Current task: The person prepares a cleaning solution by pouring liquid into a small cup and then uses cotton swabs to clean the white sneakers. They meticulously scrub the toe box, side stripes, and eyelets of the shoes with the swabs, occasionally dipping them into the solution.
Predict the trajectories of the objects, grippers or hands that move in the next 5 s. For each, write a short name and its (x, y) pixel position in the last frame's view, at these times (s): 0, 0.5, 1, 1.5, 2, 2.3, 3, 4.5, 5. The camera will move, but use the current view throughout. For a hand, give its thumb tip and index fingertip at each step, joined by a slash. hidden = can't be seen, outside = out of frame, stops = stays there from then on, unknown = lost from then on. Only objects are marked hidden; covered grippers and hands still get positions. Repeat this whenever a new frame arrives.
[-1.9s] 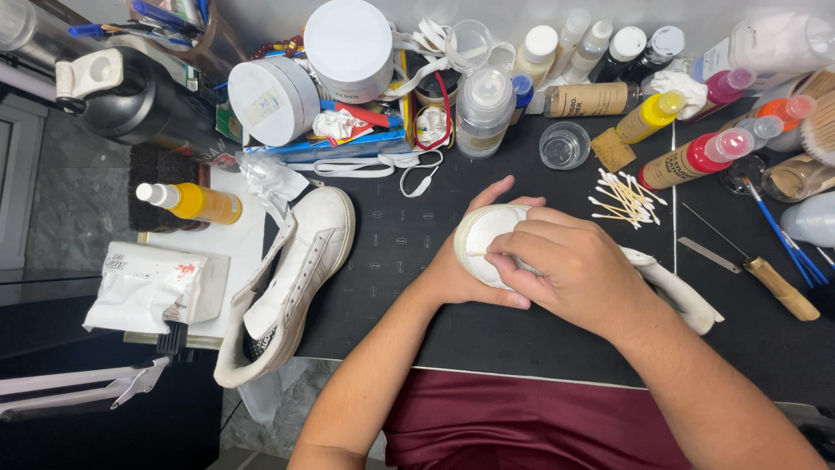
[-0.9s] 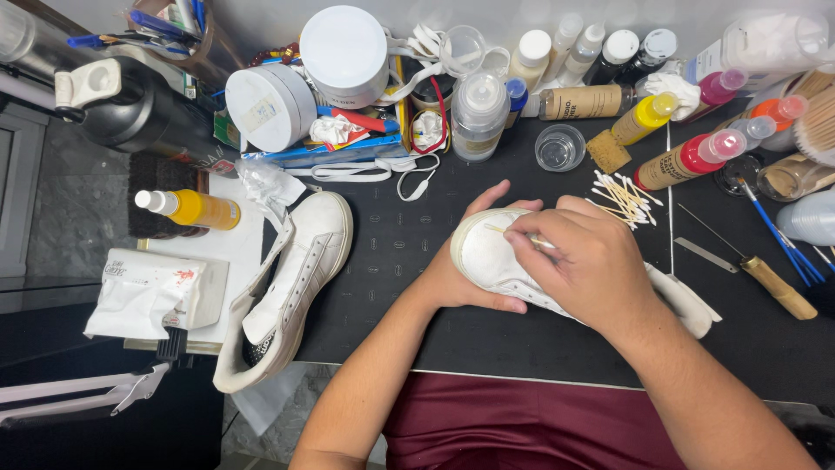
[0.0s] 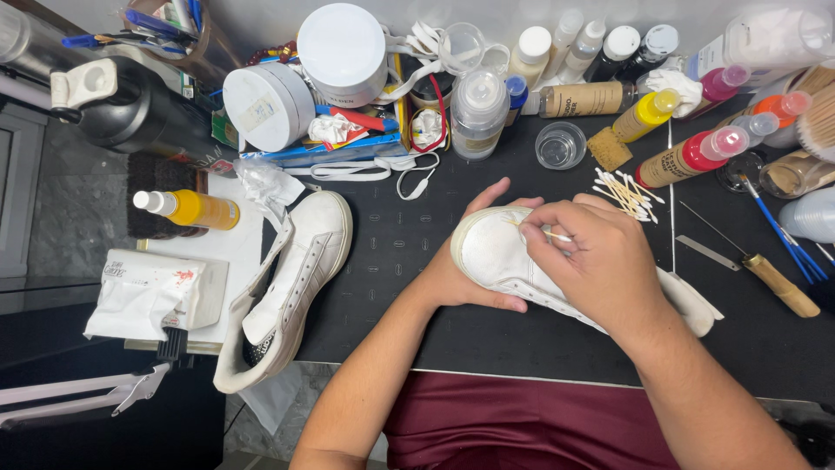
white sneaker with side stripes: (561, 270) (562, 270) (563, 270) (561, 268) (558, 278) (493, 285) (476, 278) (458, 273) (458, 273)
wooden cotton swab: (545, 232) (545, 235) (543, 239) (578, 232) (631, 274) (585, 312) (607, 254) (561, 153) (513, 239)
left hand: (520, 313)/(507, 179) (521, 313)/(507, 179) (519, 313)/(507, 178) (521, 312)/(511, 180) (500, 307)/(503, 183) (482, 221)/(500, 202) (450, 269)/(454, 234) (451, 238)/(452, 233) (456, 230)/(447, 233)
right hand: (527, 232)/(532, 220) (526, 237)/(531, 224) (527, 244)/(530, 226) (568, 239)/(574, 227) (624, 280)/(620, 279) (593, 310)/(584, 312) (599, 252)/(614, 252) (563, 155)/(566, 148) (521, 245)/(517, 234)

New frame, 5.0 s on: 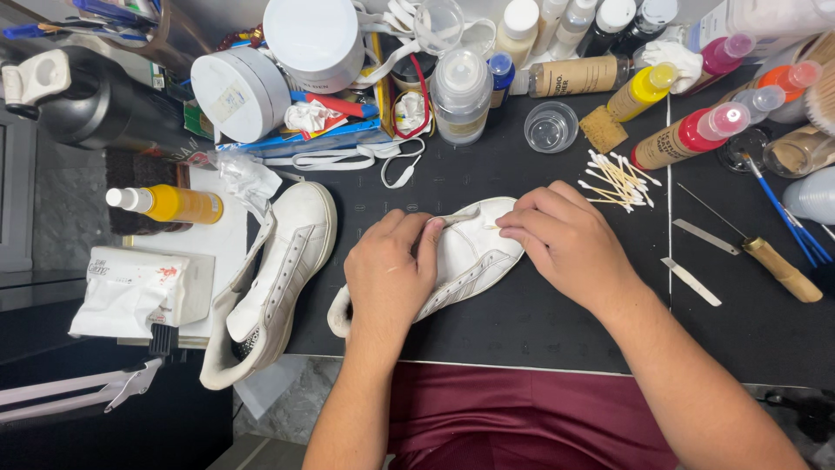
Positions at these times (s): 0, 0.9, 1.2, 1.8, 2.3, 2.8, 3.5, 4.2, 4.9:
wooden cotton swab: (500, 227) (505, 235) (502, 224) (498, 226) (496, 226) (491, 227) (491, 230) (516, 235) (523, 245)
left hand: (440, 220)/(431, 223) (441, 221)/(432, 223) (440, 221)/(432, 223) (439, 220)/(430, 223) (439, 222)/(430, 224) (439, 221)/(430, 224) (439, 225)/(431, 221) (407, 285)/(373, 266) (421, 267)/(432, 251)
right hand: (509, 234)/(504, 222) (523, 247)/(518, 231) (511, 237)/(516, 220) (506, 246)/(503, 229) (504, 244)/(505, 230) (501, 242)/(500, 226) (511, 243)/(499, 226) (523, 233)/(526, 225) (529, 251)/(533, 244)

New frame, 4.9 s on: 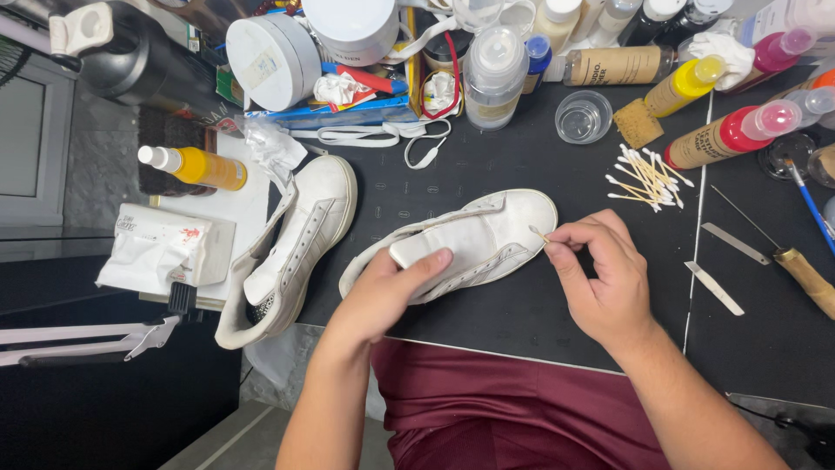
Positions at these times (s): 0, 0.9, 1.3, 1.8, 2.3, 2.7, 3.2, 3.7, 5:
wooden cotton swab: (544, 236) (486, 261) (492, 247) (489, 257) (489, 256) (498, 247) (489, 245) (491, 254) (497, 247)
right hand: (550, 243)/(555, 236) (492, 270)/(494, 259) (498, 260)/(499, 251) (499, 265)/(499, 257) (501, 266)/(502, 256) (503, 260)/(503, 251) (500, 254)/(500, 245) stops

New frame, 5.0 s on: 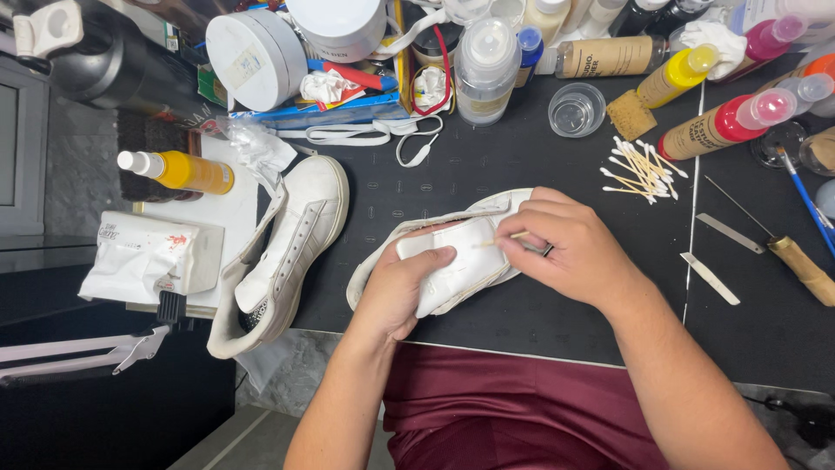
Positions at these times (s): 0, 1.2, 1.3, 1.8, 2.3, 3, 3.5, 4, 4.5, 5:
white sneaker with side stripes: (454, 253) (465, 253) (466, 251) (465, 254) (464, 254) (470, 253) (476, 239) stops
wooden cotton swab: (496, 242) (582, 221) (572, 222) (563, 240) (546, 225) (601, 205) (604, 198) (605, 194) (579, 202) (708, 200)
left hand: (450, 251)/(460, 227) (428, 276)/(417, 246) (438, 282)/(417, 249) (444, 284)/(415, 250) (439, 285)/(404, 264) (447, 282)/(437, 276) (443, 241)/(448, 242) (471, 246)/(454, 216) (480, 260)/(447, 208) (476, 261)/(443, 207)
right hand: (501, 248)/(503, 239) (593, 228)/(584, 224) (585, 230)/(580, 224) (562, 240)/(567, 235) (557, 230)/(562, 224) (618, 208)/(607, 204) (621, 206)/(613, 201) (620, 205)/(614, 199) (584, 204)/(588, 203) (707, 197)/(711, 200)

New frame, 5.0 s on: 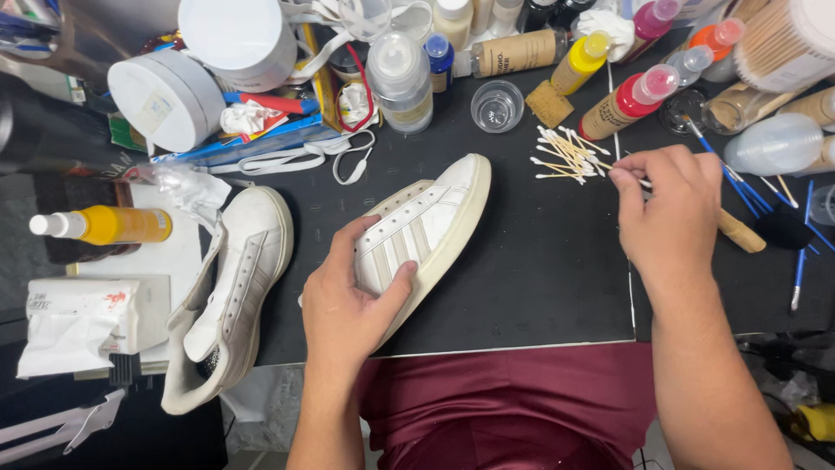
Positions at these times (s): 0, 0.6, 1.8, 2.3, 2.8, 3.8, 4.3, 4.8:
white sneaker with side stripes: (408, 245) (410, 243) (408, 248) (437, 249) (445, 237) (439, 254) stops
wooden cotton swab: (624, 175) (641, 137) stops
wooden cotton swab: hidden hidden (565, 171) (564, 182) (562, 192) stops
shiny utility knife blade: (627, 255) (627, 255) (627, 255) (640, 248) (649, 242) (463, 259) (454, 255) (454, 253)
left hand: (411, 268)/(372, 220) (382, 248)/(376, 220) (390, 253)/(378, 222) (423, 252)/(413, 220) (430, 243)/(417, 212) (447, 249)/(448, 221) (450, 235)/(452, 212) (452, 236)/(453, 211)
right hand: (615, 173)/(618, 175) (560, 189)/(563, 177) (562, 173)/(565, 164) (590, 190)/(609, 168) (632, 243)/(644, 237) (498, 277)/(487, 261) (495, 276)/(484, 261) (490, 275)/(483, 260)

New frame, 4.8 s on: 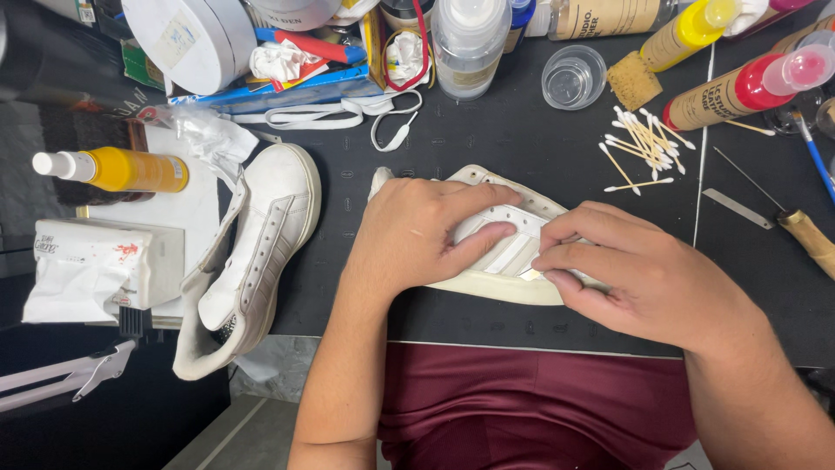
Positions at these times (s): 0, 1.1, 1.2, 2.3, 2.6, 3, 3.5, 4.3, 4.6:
shiny utility knife blade: (531, 270) (532, 272) (532, 271) (532, 273) hidden hidden hidden hidden (547, 264)
right hand: (549, 282)/(545, 265) (548, 280)/(536, 268) (549, 278)/(536, 267) (556, 283)/(534, 268) (570, 289)/(526, 273) (569, 278)/(514, 271) (560, 266)/(520, 268) (552, 255)/(526, 252) (561, 266)/(543, 253)

